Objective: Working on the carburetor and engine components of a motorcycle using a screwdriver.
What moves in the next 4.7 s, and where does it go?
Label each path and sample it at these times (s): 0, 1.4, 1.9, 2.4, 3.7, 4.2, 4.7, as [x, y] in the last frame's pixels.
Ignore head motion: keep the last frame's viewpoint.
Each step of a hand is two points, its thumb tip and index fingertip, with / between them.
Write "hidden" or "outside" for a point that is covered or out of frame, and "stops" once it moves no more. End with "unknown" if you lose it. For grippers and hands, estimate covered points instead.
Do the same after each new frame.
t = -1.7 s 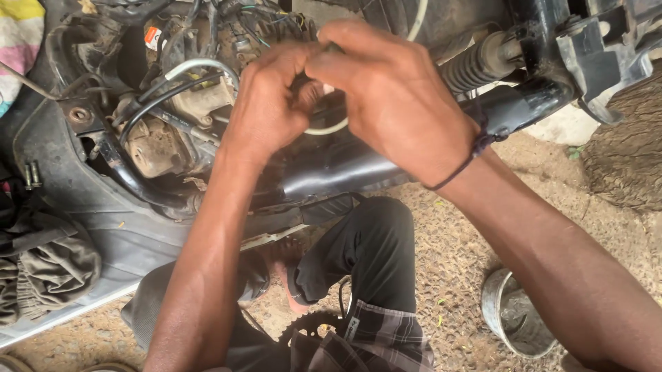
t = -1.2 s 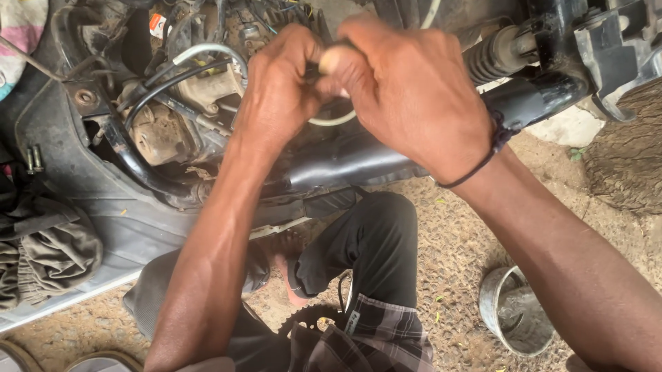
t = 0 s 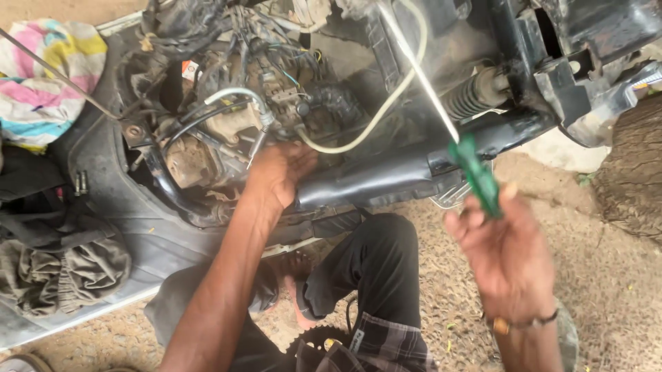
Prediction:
green-handled screwdriver: [453, 134] [411, 123] [412, 62] [429, 62] [465, 71] [404, 124] [364, 138]
left hand: [295, 144]/[297, 140] [315, 142]/[315, 148] [305, 141]/[304, 138] [282, 112]/[283, 90] [280, 113]/[272, 102] [272, 89]/[261, 89] [282, 138]/[259, 128]
right hand: [506, 185]/[493, 190] [445, 168]/[448, 138] [435, 116]/[445, 75] [443, 119]/[460, 80] [465, 129]/[487, 92] [438, 136]/[426, 126] [387, 151]/[393, 143]

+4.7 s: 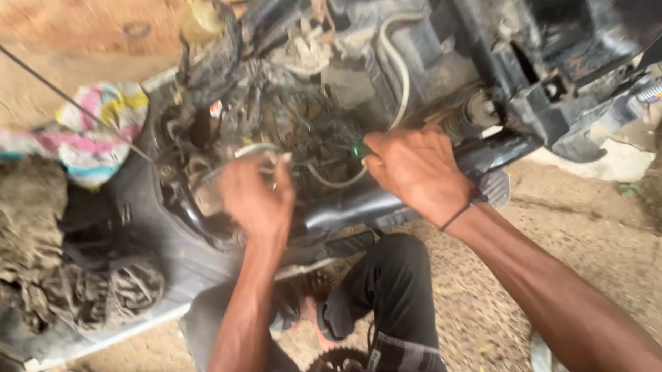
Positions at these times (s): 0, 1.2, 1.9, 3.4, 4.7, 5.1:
green-handled screwdriver: [354, 151] [338, 152] [326, 154] [330, 154] [321, 155] [321, 153]
left hand: [285, 158]/[265, 151] [282, 166]/[270, 159] [325, 160]/[329, 144] [336, 158]/[337, 141] [329, 152]/[330, 142] [340, 149]/[327, 137]
right hand: [375, 160]/[380, 153] [344, 164]/[356, 147] [315, 169]/[318, 149] [342, 173]/[330, 149] [338, 161]/[324, 151] [343, 166]/[324, 150]

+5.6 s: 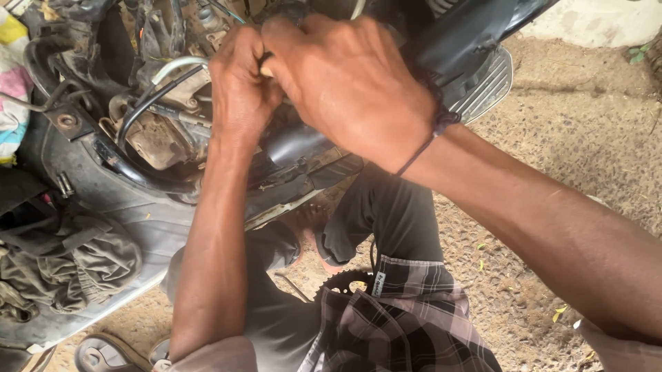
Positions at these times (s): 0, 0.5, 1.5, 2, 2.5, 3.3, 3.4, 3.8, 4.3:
green-handled screwdriver: [265, 58] [263, 58] [259, 58] [279, 62] [288, 58] [285, 77] [279, 77] [280, 93] [284, 84]
left hand: [282, 64]/[265, 52] [200, 80]/[194, 78] [204, 66]/[199, 64] [204, 68]/[195, 62] [196, 58]/[195, 55] [196, 51]/[198, 49] [195, 49]/[197, 48] [195, 50]/[190, 49] [192, 45]/[190, 47]
right hand: [275, 73]/[287, 47] [316, 70]/[288, 47] [262, 57]/[265, 4] [310, 68]/[279, 44] [309, 58]/[305, 28] [325, 76]/[309, 64] [300, 90]/[297, 73] [322, 94]/[309, 76] [321, 104]/[334, 93]

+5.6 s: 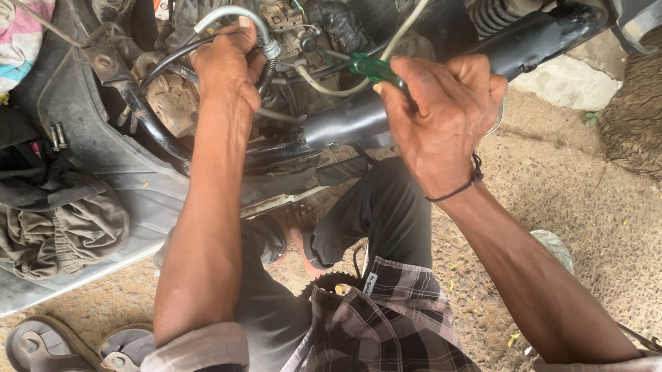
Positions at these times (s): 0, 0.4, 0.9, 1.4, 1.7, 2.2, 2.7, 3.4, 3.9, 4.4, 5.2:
green-handled screwdriver: [354, 62] [354, 62] [348, 62] [362, 64] [393, 43] outside outside outside outside outside [457, 2]
left hand: [249, 21]/[248, 23] [248, 20]/[247, 20] [248, 23]/[249, 22] [252, 36]/[247, 30] [247, 36]/[242, 29] [242, 30]/[239, 25] [236, 38]/[237, 38] [284, 47]/outside [304, 52]/[278, 9] [292, 48]/[280, 11] [295, 36]/outside
right hand: [382, 90]/[394, 77] [364, 89]/[398, 62] [377, 76]/[369, 69] [389, 83]/[395, 62] [448, 54]/[453, 29] outside outside [463, 13]/outside [473, 4]/outside [473, 5]/outside [483, 24]/[485, 1]

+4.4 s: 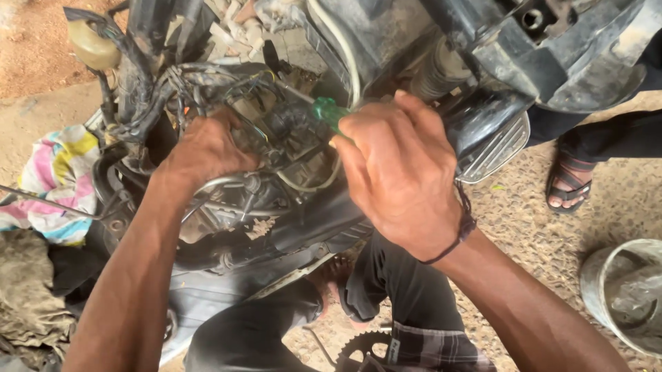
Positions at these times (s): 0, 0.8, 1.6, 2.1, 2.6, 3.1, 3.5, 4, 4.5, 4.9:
green-handled screwdriver: [318, 105] [318, 146] [325, 130] [339, 109] [341, 108] [334, 130] [315, 110] [314, 120] [307, 138] [454, 103]
left hand: [249, 164]/[237, 132] [247, 156]/[216, 128] [273, 142]/[265, 113] [280, 145]/[281, 107] [280, 142]/[276, 123] [280, 137]/[275, 117] [244, 126]/[249, 96] [301, 268]/[297, 254] [269, 275]/[267, 271] [261, 149]/[258, 133]
right hand: [338, 140]/[348, 124] [357, 151]/[342, 140] [364, 138]/[381, 98] [368, 123]/[385, 85] [371, 123]/[388, 85] [359, 146]/[388, 110] [362, 122]/[385, 103] [371, 108]/[403, 94] [367, 101]/[398, 87] [530, 218]/[528, 221]

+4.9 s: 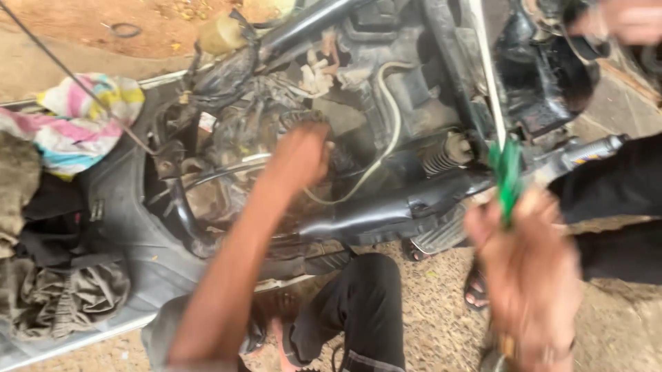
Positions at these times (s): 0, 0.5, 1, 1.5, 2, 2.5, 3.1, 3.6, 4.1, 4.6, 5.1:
green-handled screwdriver: [502, 139] [369, 324] [351, 318] [336, 294] [311, 219] [312, 225] stops
left hand: [326, 148]/[324, 138] [331, 167]/[313, 150] [320, 173]/[313, 155] [316, 169]/[308, 150] [317, 174]/[309, 159] [314, 176]/[313, 151] stops
right hand: [529, 207]/[525, 214] [401, 365]/[393, 356] [373, 347]/[361, 338] [350, 319]/[342, 311] [326, 278]/[320, 278] [328, 279]/[318, 283] [328, 277]/[318, 280] [319, 277]/[312, 280] [330, 276]/[319, 276] [326, 277]/[327, 276] [330, 274]/[326, 272]

